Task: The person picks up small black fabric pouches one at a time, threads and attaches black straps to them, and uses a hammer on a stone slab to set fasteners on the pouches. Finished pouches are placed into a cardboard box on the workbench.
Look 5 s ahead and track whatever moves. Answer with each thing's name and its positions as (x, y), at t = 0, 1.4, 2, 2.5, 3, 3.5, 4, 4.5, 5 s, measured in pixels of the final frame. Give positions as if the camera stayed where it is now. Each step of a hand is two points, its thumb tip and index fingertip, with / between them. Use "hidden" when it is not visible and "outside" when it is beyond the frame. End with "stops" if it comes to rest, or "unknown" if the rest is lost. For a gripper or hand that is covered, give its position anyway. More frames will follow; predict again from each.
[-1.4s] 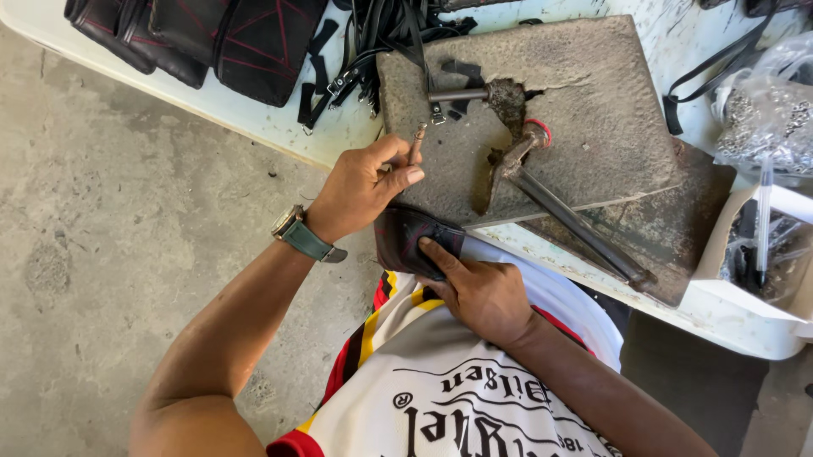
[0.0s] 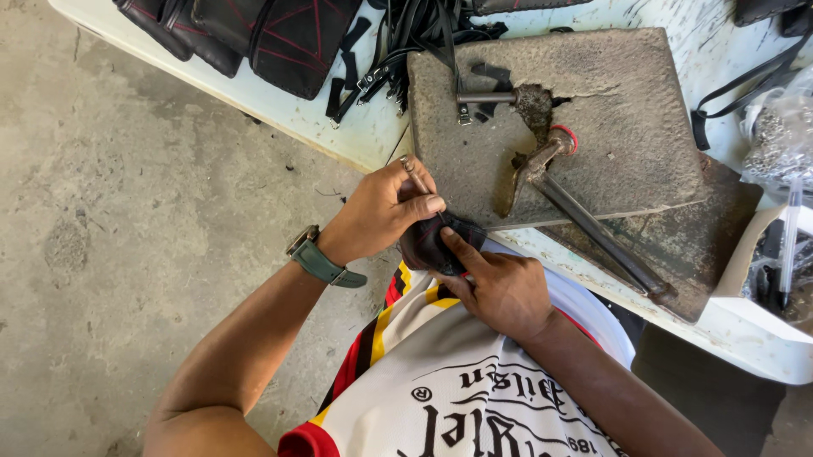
black pouch with red stitching: (441, 244) (448, 241) (445, 235) (450, 239) (450, 236) (437, 234) (444, 239) (437, 228) (443, 237)
slim metal hole punch: (418, 182) (445, 205) (447, 206) (438, 213) (430, 208) (436, 151) (442, 178) (407, 155) (433, 182)
metal hammer with red-rimmed head: (578, 216) (799, 154) (532, 205) (612, 169) (622, 180) stops
left hand: (441, 203)/(427, 196) (449, 220)/(442, 208) (440, 212)/(443, 205) (443, 227)/(447, 208) (443, 215)/(429, 204) (458, 163)/(439, 166) (459, 204)/(452, 195) (427, 165)/(419, 159) (453, 201)/(445, 193)
right hand: (439, 280)/(450, 231) (693, 194)/(706, 175) (568, 223)/(589, 211) (596, 193)/(624, 149) (453, 274)/(444, 241) (453, 262)/(461, 231) (467, 261)/(454, 235) stops

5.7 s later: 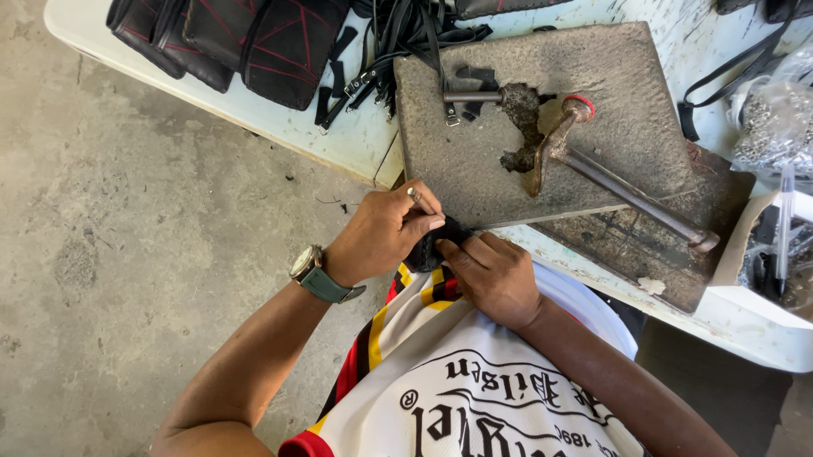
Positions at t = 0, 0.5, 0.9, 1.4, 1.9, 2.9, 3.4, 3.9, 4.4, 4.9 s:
black pouch with red stitching: (433, 245) (443, 249) (445, 252) (434, 253) (435, 245) (434, 237) (471, 293) (767, 110) (642, 162) (675, 122)
slim metal hole punch: (420, 203) (446, 216) (451, 225) (450, 215) (444, 208) (419, 192) (575, 67) (603, 70) (648, 74) (648, 74)
metal hammer with red-rimmed head: (607, 180) (599, 176) (732, 203) (633, 270) (551, 215) (665, 209) stops
left hand: (440, 219)/(434, 212) (452, 233)/(446, 222) (451, 236)/(450, 227) (448, 227)/(446, 218) (444, 228)/(436, 221) (440, 209)/(428, 203) (551, 98)/(538, 81) (605, 45)/outside (664, 223)/(683, 126) (690, 76)/(685, 53)
right hand: (456, 267)/(443, 243) (588, 191)/(612, 159) (635, 218)/(666, 193) (608, 262)/(616, 237) (558, 239)/(566, 207) (427, 278)/(419, 259) (485, 326)/(499, 292) (759, 223)/outside (687, 163)/(681, 157) (777, 120)/(784, 114)

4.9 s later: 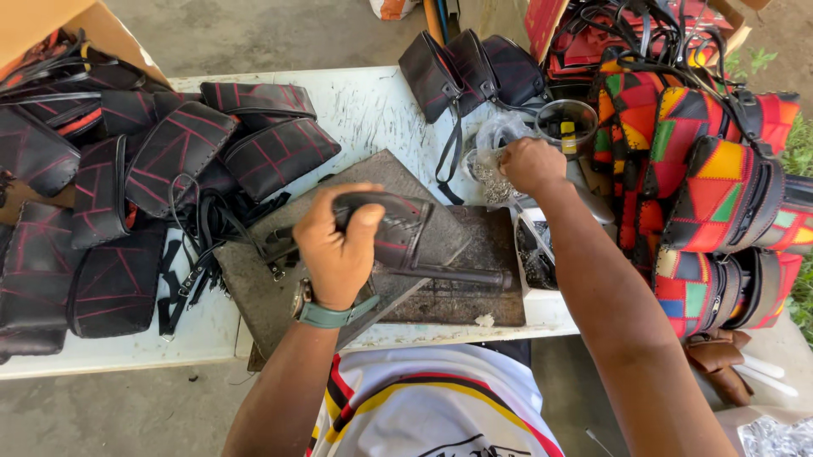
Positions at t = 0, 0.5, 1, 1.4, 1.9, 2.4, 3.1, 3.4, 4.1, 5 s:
black pouch with red stitching: (387, 228) (399, 230) (420, 226) (413, 217) (417, 220) (415, 219) (439, 233) (431, 230) stops
left hand: (374, 203)/(366, 191) (396, 203)/(386, 196) (421, 204)/(407, 195) (405, 192)/(392, 182) (410, 214)/(398, 189) (409, 211)/(399, 189) (432, 212)/(423, 195) (422, 208)/(410, 193) (413, 213)/(403, 195) (417, 218)/(404, 196)
right hand: (504, 170)/(506, 164) (510, 158)/(511, 157) (505, 165)/(506, 154) (511, 165)/(510, 151) (521, 165)/(516, 161) (520, 139)/(516, 139) (460, 242)/(492, 215) (452, 255)/(461, 210) (511, 163)/(515, 158) (448, 221)/(468, 203)

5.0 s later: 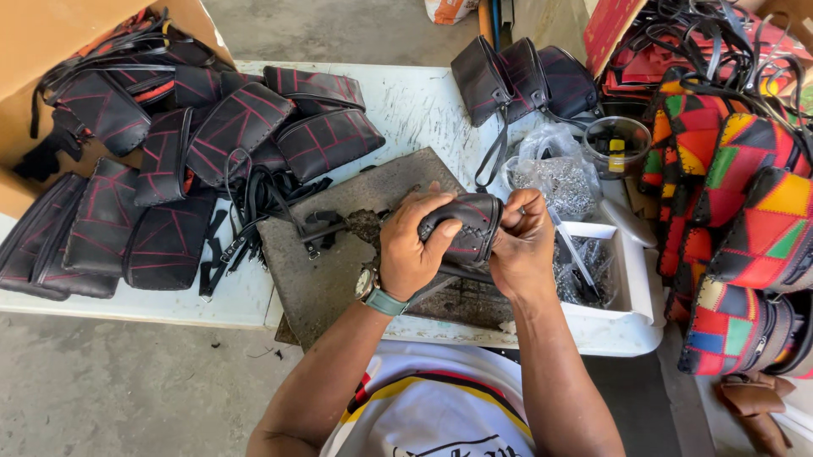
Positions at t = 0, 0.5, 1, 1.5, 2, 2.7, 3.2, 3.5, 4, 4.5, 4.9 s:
black pouch with red stitching: (464, 228) (474, 234) (458, 224) (455, 242) (459, 242) (433, 166) (427, 162) stops
small black leather tab: (323, 216) (323, 216) (323, 216) (323, 216) (323, 216) (323, 216) (323, 216) (323, 216) (314, 184) (363, 201) (369, 211)
left hand: (455, 217)/(446, 194) (469, 231)/(457, 204) (464, 230)/(452, 201) (458, 237)/(450, 213) (462, 237)/(449, 211) (368, 233)/(356, 212) (233, 223)/(227, 221) (237, 220)/(230, 217) (274, 211)/(267, 202) (289, 224)/(301, 215) (282, 207)/(281, 204)
right hand: (486, 225)/(508, 209) (502, 233)/(520, 217) (492, 234)/(511, 225) (488, 246)/(495, 216) (494, 252)/(504, 218) (458, 187)/(464, 158) (434, 198)/(433, 188) (337, 209)/(333, 203) (319, 188)/(323, 184) (366, 199)/(364, 201) (373, 203)/(373, 205)

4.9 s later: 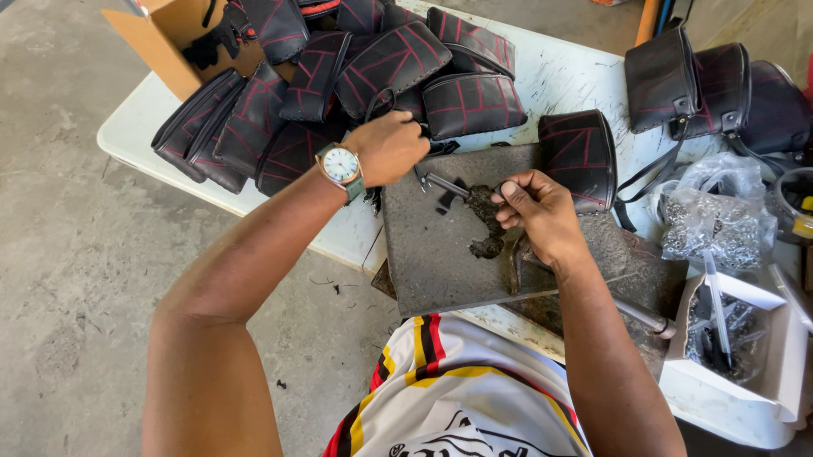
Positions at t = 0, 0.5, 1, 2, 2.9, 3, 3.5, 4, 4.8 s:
black wrist strap with metal ring: (418, 165) (449, 205) (556, 194) (603, 236) (596, 306) (593, 279) (538, 301) (563, 314) (556, 297)
left hand: (409, 161)/(409, 157) (482, 185)/(479, 185) (520, 219)/(520, 208) (611, 218)/(627, 257) (573, 293)/(588, 286) (593, 281)/(593, 271) (562, 309)/(553, 317) (553, 313)/(551, 305) (576, 317)/(563, 317)
right hand: (507, 185)/(504, 188) (542, 182)/(544, 165) (655, 157)/(661, 179) (692, 185)/(689, 202) (571, 322)/(570, 302) (602, 287)/(599, 269) (658, 298)/(678, 288) (583, 351)/(592, 342) (603, 327)/(608, 295)

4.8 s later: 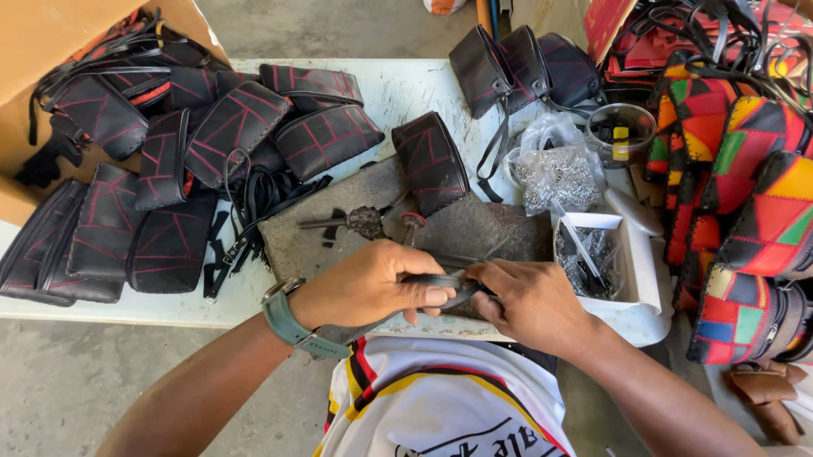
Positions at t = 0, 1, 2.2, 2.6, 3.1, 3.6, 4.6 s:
black wrist strap with metal ring: (438, 283) (432, 219) (457, 288) (457, 248) (459, 227) (460, 218) (465, 222)
small black leather tab: hidden hidden hidden (525, 231) (512, 238) (490, 282) (511, 228)
left hand: (441, 297)/(439, 300) (389, 204)/(379, 194) (450, 311)/(450, 292) (456, 218)/(459, 213) (444, 186)/(446, 178) (441, 152)/(440, 135) (482, 224)/(483, 205)
right hand: (479, 295)/(471, 266) (482, 318)/(483, 324) (463, 311)/(467, 298) (537, 226)/(511, 213) (512, 239)/(500, 228) (481, 266)/(475, 277) (492, 231)/(496, 215)

